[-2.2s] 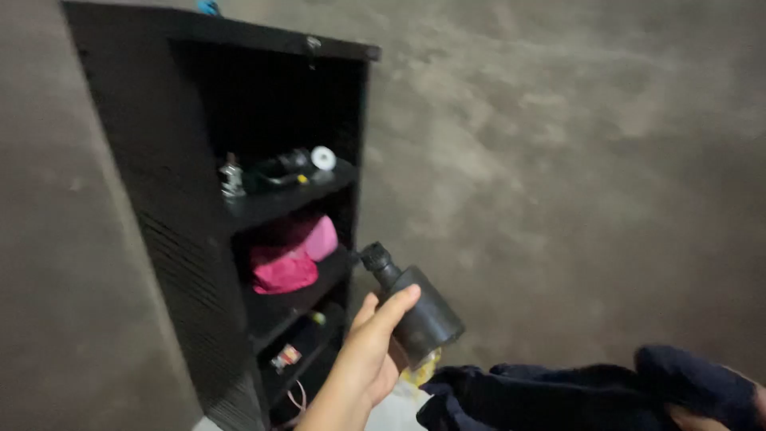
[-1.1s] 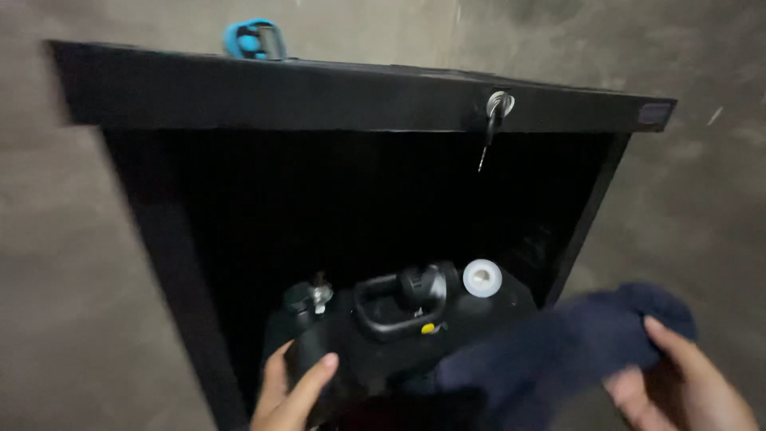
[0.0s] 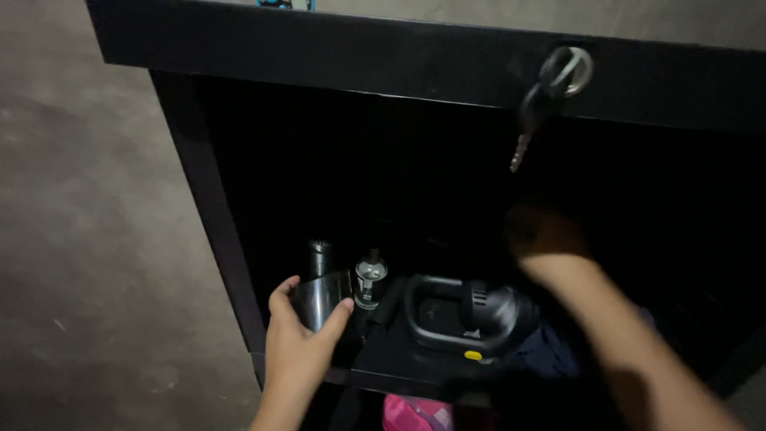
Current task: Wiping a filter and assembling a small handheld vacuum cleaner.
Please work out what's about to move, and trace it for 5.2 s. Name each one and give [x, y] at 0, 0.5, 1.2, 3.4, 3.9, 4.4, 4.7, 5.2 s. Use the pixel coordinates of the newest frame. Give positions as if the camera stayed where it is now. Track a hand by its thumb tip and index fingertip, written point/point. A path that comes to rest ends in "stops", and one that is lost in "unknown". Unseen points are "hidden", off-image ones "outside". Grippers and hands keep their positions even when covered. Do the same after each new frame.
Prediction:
dark translucent vacuum dust cup: [322, 298] [331, 279] [340, 302] stops
navy blue cloth: [557, 347] [648, 363] stops
black handheld vacuum body with yellow button: [467, 317] [489, 302] [493, 297] [612, 407] outside outside outside outside
left hand: [352, 295]/[293, 278] [358, 269]/[296, 266] [380, 327]/[348, 297] outside/[680, 390] outside outside outside [464, 396]/[432, 356]
right hand: [509, 243]/[509, 227] [404, 333]/[441, 303] [479, 406]/[481, 353] [648, 430]/[641, 403] outside outside outside outside

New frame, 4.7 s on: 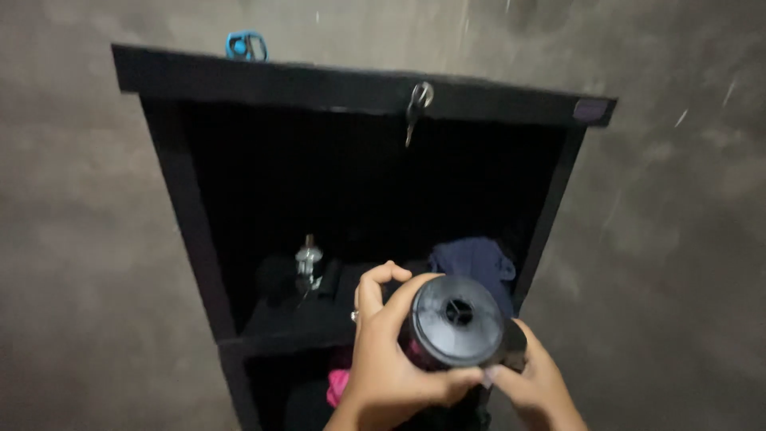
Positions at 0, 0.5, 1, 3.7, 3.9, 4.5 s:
black handheld vacuum body with yellow button: [460, 326] [431, 339] [410, 296] [487, 360] [487, 347] [398, 253]
black crevice nozzle tube: [330, 279] [330, 279] hidden [383, 236] [379, 260] [353, 270]
left hand: [475, 385]/[442, 291] [372, 309]/[349, 300] [344, 291]/[341, 284] [422, 272]/[401, 253] [404, 283]/[384, 277] [376, 297]/[347, 286]
right hand: [492, 366]/[488, 329] [466, 352]/[460, 362] [438, 302]/[437, 309] [556, 425]/[552, 412] [541, 396]/[536, 381] [393, 291]/[406, 272]

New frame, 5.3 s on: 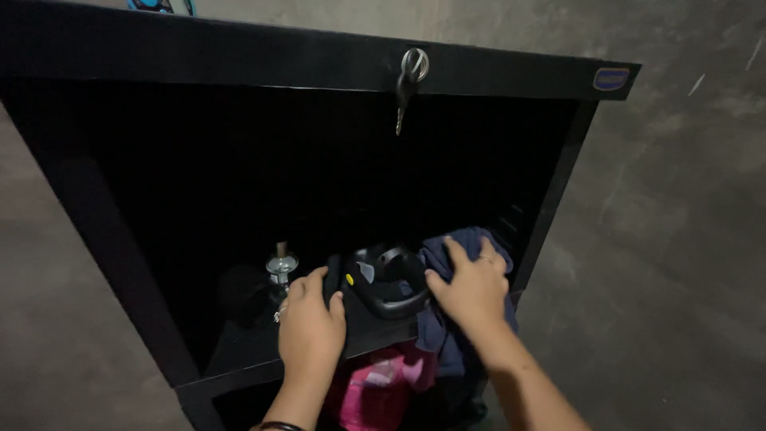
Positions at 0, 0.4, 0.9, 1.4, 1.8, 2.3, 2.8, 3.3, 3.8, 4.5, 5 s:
navy blue cloth: [461, 287] [454, 285] [393, 245] [374, 277] [387, 281] [457, 266] [488, 261] stops
white pleated filter: hidden hidden [457, 261] [469, 263] [476, 264] [582, 315] [583, 333] [495, 330] [490, 349] [477, 288] [461, 303]
left hand: [338, 297]/[321, 270] [330, 291]/[324, 276] [349, 307]/[316, 270] [344, 312]/[313, 272] [355, 313]/[314, 267] [431, 221]/[425, 213] [579, 348]/[550, 277] [530, 372]/[499, 308] [485, 397]/[455, 330] [380, 386]/[363, 321] [377, 389]/[360, 321]
right hand: [428, 275]/[446, 237] [452, 276]/[467, 234] [375, 215]/[379, 185] [405, 217]/[421, 209] [476, 258]/[476, 249] [573, 307]/[551, 301] [563, 337]/[546, 338] [523, 348]/[488, 350] [493, 360]/[510, 321] [465, 317]/[493, 276] [467, 321]/[482, 280]

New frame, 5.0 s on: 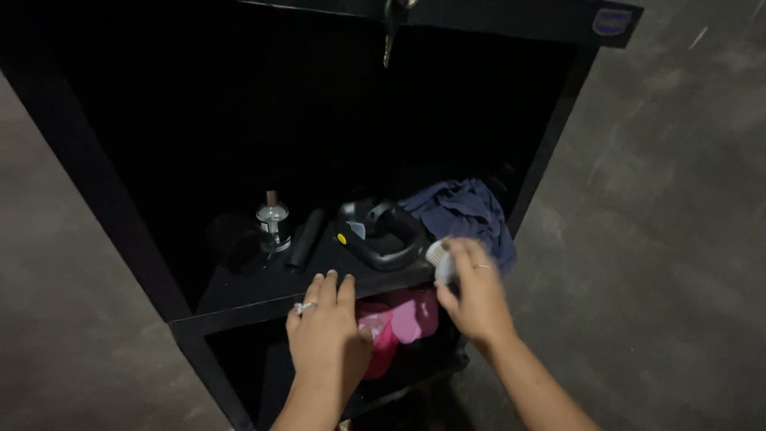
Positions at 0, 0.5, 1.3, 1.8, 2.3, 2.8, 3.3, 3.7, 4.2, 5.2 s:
navy blue cloth: [464, 218] [464, 218] [464, 218] [464, 218] [464, 218] [464, 218] [464, 218] [477, 233] [442, 267] [415, 274]
white pleated filter: [443, 260] [444, 257] [464, 280] [461, 255] [450, 257] [449, 262] [385, 293] [404, 275] [391, 260] [373, 241]
left hand: [360, 335]/[345, 274] [363, 330]/[344, 273] [476, 299]/[455, 263] [395, 304]/[376, 263] [395, 310]/[382, 258] [397, 314]/[382, 260] [406, 289]/[386, 274] [421, 296]/[398, 256] [413, 274]/[394, 245] [396, 246]/[379, 230]
right hand: [446, 274]/[461, 235] [446, 277]/[457, 237] [498, 282]/[476, 274] [473, 252]/[475, 252] [470, 251]/[476, 251] [465, 258]/[470, 261] [448, 235]/[446, 215] [423, 227]/[423, 205] [454, 318]/[451, 297] [420, 274]/[433, 252]

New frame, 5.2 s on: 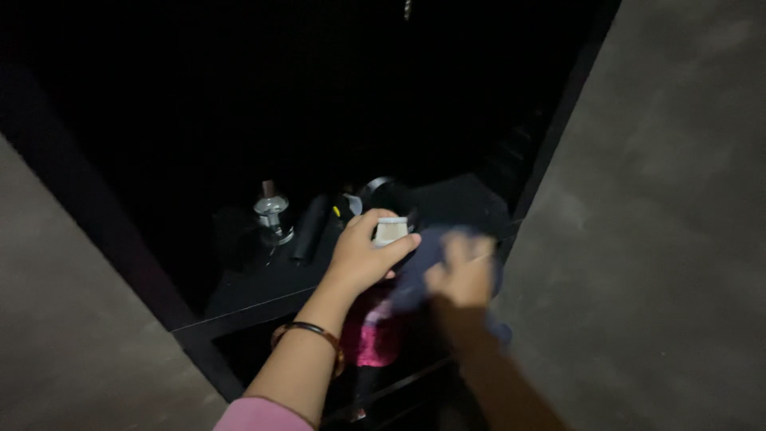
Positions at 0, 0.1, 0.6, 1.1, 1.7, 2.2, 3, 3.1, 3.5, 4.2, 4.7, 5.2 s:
navy blue cloth: [437, 266] [413, 289] [476, 231] [488, 255] [550, 261] [625, 315] [579, 303] [586, 291] [535, 325] [501, 324] outside outside
white pleated filter: [391, 232] [390, 228] [386, 222] [371, 223] [436, 254] [454, 253] [468, 248] [475, 253] [466, 262] [446, 280] [423, 318] [403, 325]
left hand: [417, 238]/[397, 220] [415, 237]/[399, 221] [412, 229]/[396, 216] [394, 222]/[375, 205] [470, 255]/[454, 228] [440, 235]/[469, 245] [451, 226]/[469, 239] [494, 246]/[481, 243] [490, 315]/[487, 262] [459, 279]/[450, 256] [405, 300]/[436, 272] [376, 302]/[410, 295]
right hand: [441, 264]/[454, 240] [420, 282]/[426, 258] [482, 209]/[494, 183] [432, 241]/[426, 219] [509, 266]/[501, 230] [554, 284]/[547, 247] [568, 266]/[582, 243] [573, 258]/[583, 235] [497, 312]/[493, 268] [482, 273]/[465, 280] [481, 297]/[457, 301] [452, 358]/[464, 320]

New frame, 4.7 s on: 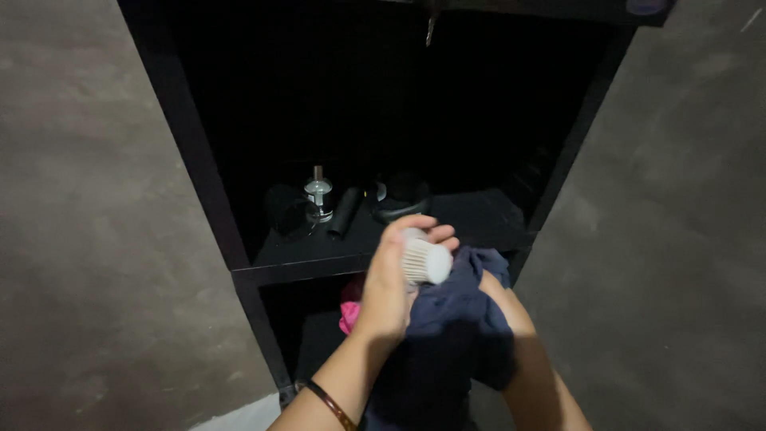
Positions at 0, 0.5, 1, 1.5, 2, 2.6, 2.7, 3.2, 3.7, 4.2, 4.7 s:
navy blue cloth: [457, 323] [437, 317] [420, 315] [409, 276] [437, 277] [426, 269] [446, 264] [444, 264] [430, 252] [419, 276] [432, 296]
white pleated filter: [424, 260] [409, 276] [406, 271] hidden hidden [421, 227] [413, 240] [418, 226] [410, 226] [403, 225] [424, 236]
left hand: [411, 242]/[437, 227] [388, 254]/[417, 253] [391, 263]/[410, 264] [388, 236]/[415, 246] [397, 218]/[409, 215] [393, 218]/[422, 230] [391, 216]/[412, 224] [396, 208]/[424, 214] [410, 221]/[432, 233] [419, 221]/[405, 215] [430, 239]/[421, 224]
right hand: [477, 266]/[457, 270] [444, 293]/[456, 265] [428, 291]/[439, 273] [415, 287]/[428, 247] [447, 288]/[441, 251] [463, 264]/[446, 222] [466, 252]/[454, 214] [467, 258]/[461, 225] [445, 263]/[451, 231] [410, 295]/[409, 254] [448, 300]/[425, 267]

